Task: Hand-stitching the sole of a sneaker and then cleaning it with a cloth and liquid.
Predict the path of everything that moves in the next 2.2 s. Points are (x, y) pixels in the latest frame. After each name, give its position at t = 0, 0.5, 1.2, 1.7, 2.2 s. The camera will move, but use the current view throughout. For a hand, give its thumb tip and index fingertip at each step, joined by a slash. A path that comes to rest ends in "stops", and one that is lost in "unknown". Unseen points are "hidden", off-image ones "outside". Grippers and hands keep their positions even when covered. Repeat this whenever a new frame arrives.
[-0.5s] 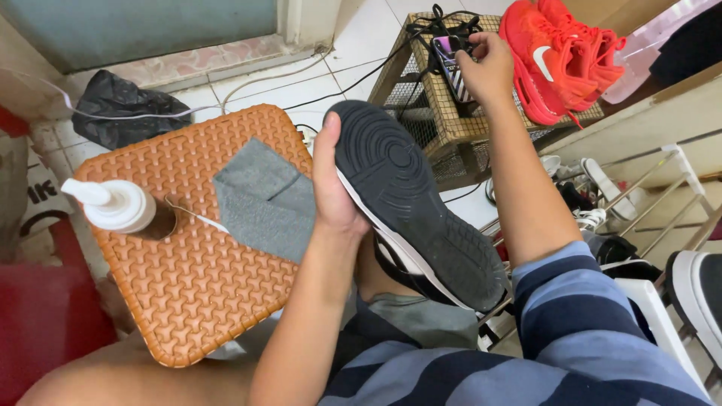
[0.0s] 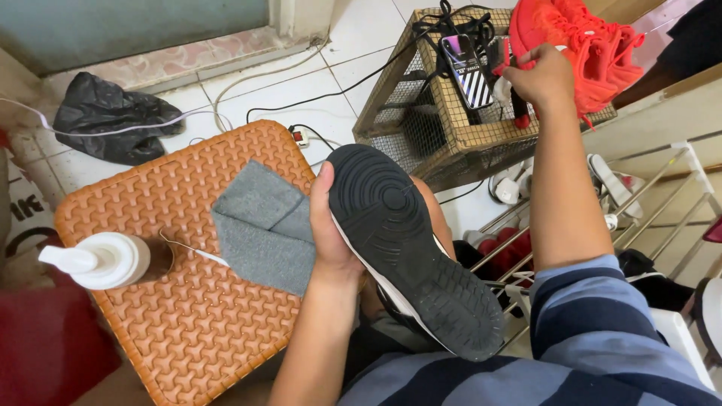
black and white sneaker: (413, 253) (416, 245) (403, 244) stops
left hand: (326, 169)/(370, 158) (325, 172)/(368, 161) (302, 183)/(346, 166) stops
right hand: (510, 75)/(525, 71) (453, 78)/(479, 60) (464, 75)/(487, 51) (438, 81)/(442, 59) (458, 90)/(481, 65)

